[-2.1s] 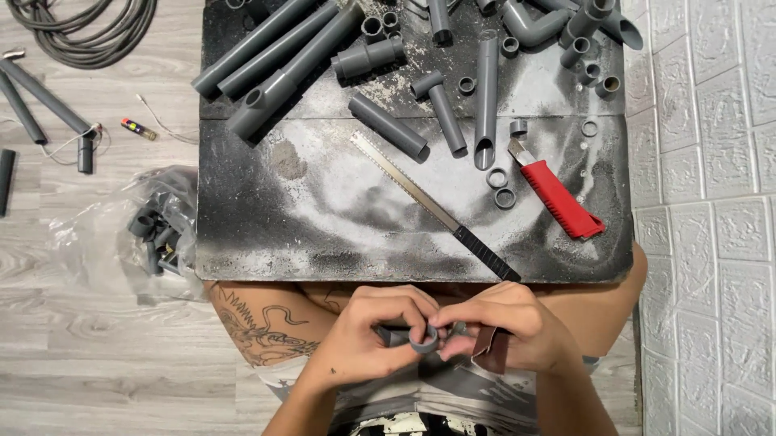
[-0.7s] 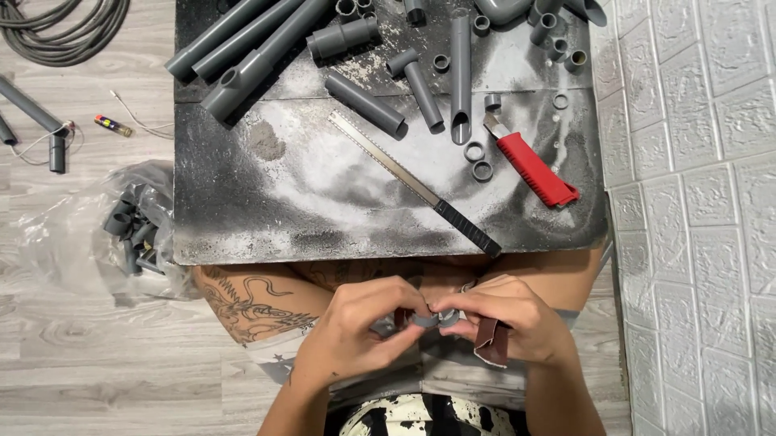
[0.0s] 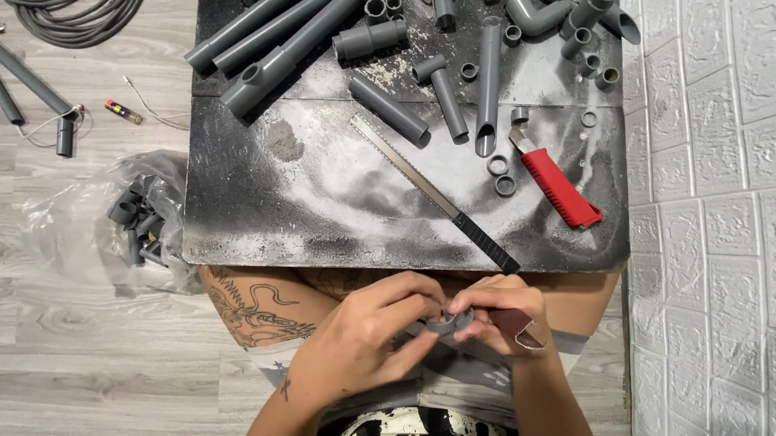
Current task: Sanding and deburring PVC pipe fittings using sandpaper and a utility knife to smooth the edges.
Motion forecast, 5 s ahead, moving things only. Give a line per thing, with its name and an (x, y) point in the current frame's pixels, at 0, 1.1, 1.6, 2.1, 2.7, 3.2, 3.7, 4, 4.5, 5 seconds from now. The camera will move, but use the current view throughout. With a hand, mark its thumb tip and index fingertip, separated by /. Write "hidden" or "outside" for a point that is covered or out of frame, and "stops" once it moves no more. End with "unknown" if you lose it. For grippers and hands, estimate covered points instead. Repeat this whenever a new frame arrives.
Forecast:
gray PVC fitting with ring loop: (449, 322) (419, 299) (423, 298) (423, 291) (417, 294) (418, 292) (408, 292) (404, 291) (385, 296) (379, 288)
folded brown sandpaper: (515, 329) (476, 299) (474, 299) (447, 297) (449, 301) (443, 293) (436, 291) (449, 297) (435, 301) (445, 298)
left hand: (431, 333)/(436, 315) (412, 313)/(403, 305) (414, 307)/(413, 301) (413, 302)/(412, 294) (420, 305)/(409, 302) (429, 307)/(413, 304) (426, 304)/(399, 301) (424, 299)/(393, 300) (417, 297)/(379, 298) (411, 294)/(376, 294)
right hand: (449, 340)/(450, 308) (473, 313)/(459, 295) (466, 323)/(445, 300) (463, 325)/(450, 296) (436, 326)/(445, 291) (445, 313)/(445, 299) (440, 310)/(443, 297) (449, 317)/(445, 288) (454, 315)/(442, 299) (428, 308)/(429, 296)

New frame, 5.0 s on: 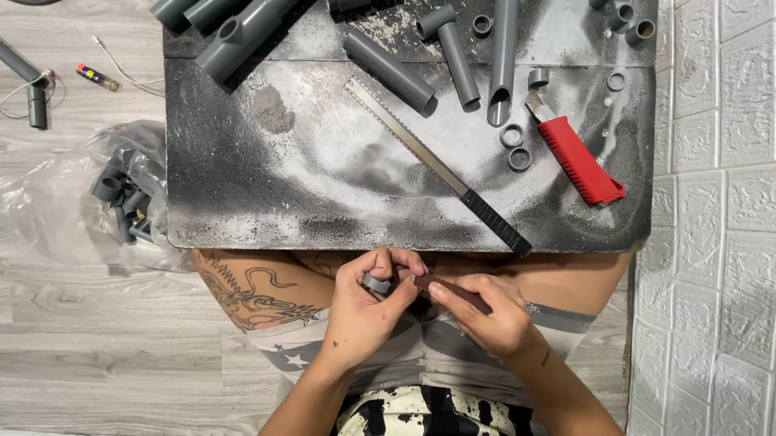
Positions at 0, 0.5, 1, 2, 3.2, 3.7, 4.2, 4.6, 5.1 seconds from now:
gray PVC fitting with ring loop: (380, 283) (397, 286) (397, 263) (433, 291) (423, 280) (428, 279) (433, 284) (435, 286) (389, 271)
folded brown sandpaper: (450, 292) (447, 289) (451, 277) (474, 307) (471, 299) (470, 301) (473, 294) (463, 292) (495, 283)
left hand: (414, 289)/(376, 290) (415, 302)/(390, 294) (399, 273)/(405, 281) (427, 302)/(429, 292) (424, 290)/(423, 282) (425, 280)/(422, 283) (426, 297)/(443, 287) (428, 300)/(433, 292) (410, 293)/(411, 290)
right hand: (432, 302)/(433, 290) (460, 298)/(458, 285) (460, 293)/(461, 276) (471, 325)/(453, 303) (475, 321)/(454, 289) (469, 317)/(448, 288) (487, 314)/(476, 285) (465, 310)/(450, 287) (504, 327)/(479, 286)

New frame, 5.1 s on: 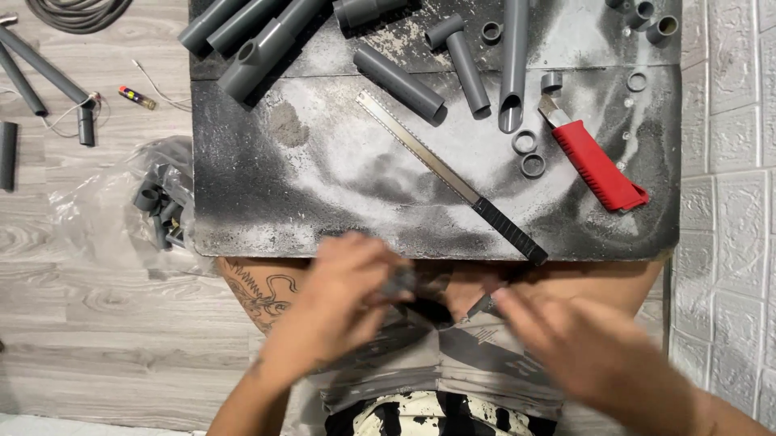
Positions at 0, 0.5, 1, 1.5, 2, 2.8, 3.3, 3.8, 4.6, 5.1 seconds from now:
gray PVC fitting with ring loop: (398, 283) (434, 304) (436, 319) (437, 325) (405, 316) (424, 324) (431, 326) (431, 323) (433, 315) (442, 329)
folded brown sandpaper: (504, 298) (481, 321) (487, 326) (476, 336) (501, 335) (466, 347) (481, 345) (487, 303) (478, 328) (547, 326)
left hand: (418, 306)/(419, 302) (426, 319)/(437, 309) (424, 322)/(424, 321) (429, 332)/(426, 328) (411, 323)/(406, 320) (437, 341)/(386, 344) (438, 345)/(394, 347) (441, 341)/(397, 345) (443, 333)/(396, 341) (451, 347)/(426, 353)
right hand: (514, 343)/(486, 301) (487, 344)/(459, 306) (516, 355)/(487, 319) (477, 357)/(451, 317) (527, 350)/(491, 316) (472, 355)/(469, 342) (488, 340)/(484, 336) (505, 320)/(495, 302) (495, 345)/(483, 327) (533, 336)/(567, 327)

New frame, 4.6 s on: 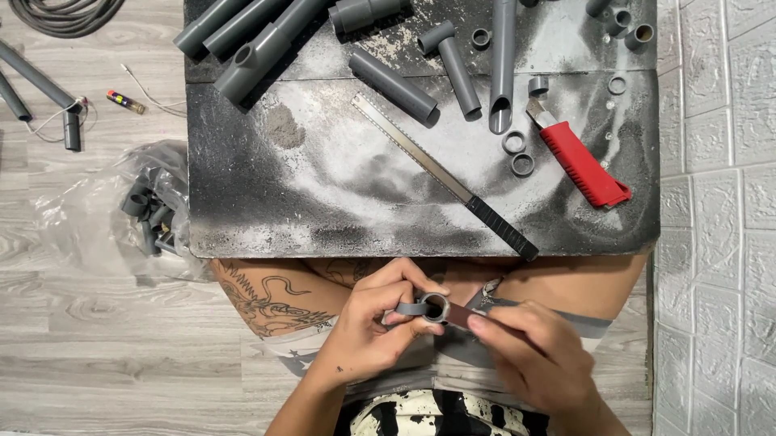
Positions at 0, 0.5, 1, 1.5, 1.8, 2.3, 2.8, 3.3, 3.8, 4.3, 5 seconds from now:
gray PVC fitting with ring loop: (427, 308) (436, 321) (437, 314) (440, 312) (439, 316) (440, 327) (440, 325) (438, 312) (441, 317) (445, 317) (442, 325)
folded brown sandpaper: (470, 320) (536, 315) (493, 366) (484, 353) (498, 348) (530, 340) (505, 361) (491, 346) (503, 343) (502, 331) (566, 302)
left hand: (437, 326)/(392, 334) (445, 338)/(421, 345) (432, 327)/(436, 322) (430, 322)/(432, 323) (425, 332)/(431, 333) (421, 344)/(437, 337) (430, 339)/(435, 333) (430, 323)/(430, 322) (424, 336)/(443, 329) (441, 326)/(437, 322) (448, 322)/(430, 328)
right hand: (488, 335)/(476, 318) (524, 325)/(555, 314) (462, 343)/(451, 322) (462, 330)/(452, 314) (456, 334)/(452, 322) (479, 333)/(480, 329) (465, 344)/(454, 325) (458, 318)/(456, 310) (462, 327)/(463, 316) (466, 319)/(463, 309) (514, 285)/(518, 272)

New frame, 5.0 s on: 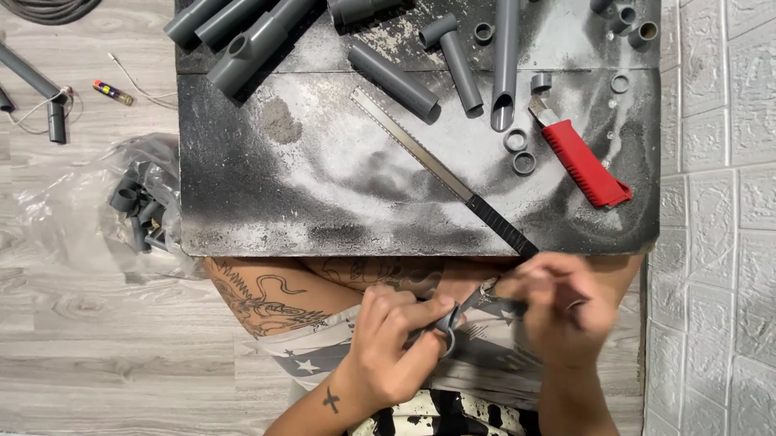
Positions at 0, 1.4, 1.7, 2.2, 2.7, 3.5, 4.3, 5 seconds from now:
gray PVC fitting with ring loop: (446, 327) (416, 254) (421, 250) (425, 257) (426, 271) (429, 270) (427, 273) (436, 295)
folded brown sandpaper: (571, 305) (454, 264) (441, 254) (445, 261) (444, 271) (448, 273) (454, 278) (482, 346)
left hand: (453, 324)/(434, 330) (411, 263)/(411, 259) (412, 263)/(417, 251) (413, 268)/(421, 256) (423, 288)/(416, 277) (426, 275)/(419, 273) (415, 282)/(418, 276) (440, 320)/(437, 295)
right hand: (518, 287)/(522, 273) (465, 283)/(459, 257) (459, 271)/(446, 252) (461, 278)/(449, 257) (452, 292)/(440, 266) (465, 290)/(461, 275) (487, 303)/(469, 278) (456, 322)/(446, 311)

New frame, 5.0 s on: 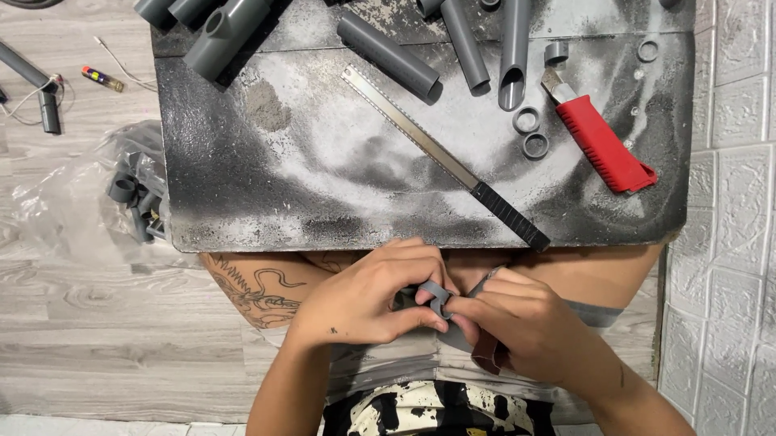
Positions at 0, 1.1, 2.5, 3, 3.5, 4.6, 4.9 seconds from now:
gray PVC fitting with ring loop: (439, 300) (440, 304) (428, 261) (432, 260) (430, 259) (403, 240) (396, 245)
folded brown sandpaper: (489, 352) (495, 344) (448, 262) (453, 264) (460, 267) (463, 244) (468, 255)
left hand: (444, 328)/(440, 299) (444, 326)/(430, 308) (426, 277)/(417, 268) (439, 276)/(421, 268) (432, 277)/(413, 267) (451, 263)/(403, 254) (440, 253)/(396, 266)
right hand: (461, 326)/(450, 316) (472, 333)/(452, 312) (463, 282)/(451, 261) (459, 283)/(451, 262) (472, 288)/(457, 258) (466, 256)/(459, 257) (461, 262)/(463, 245)

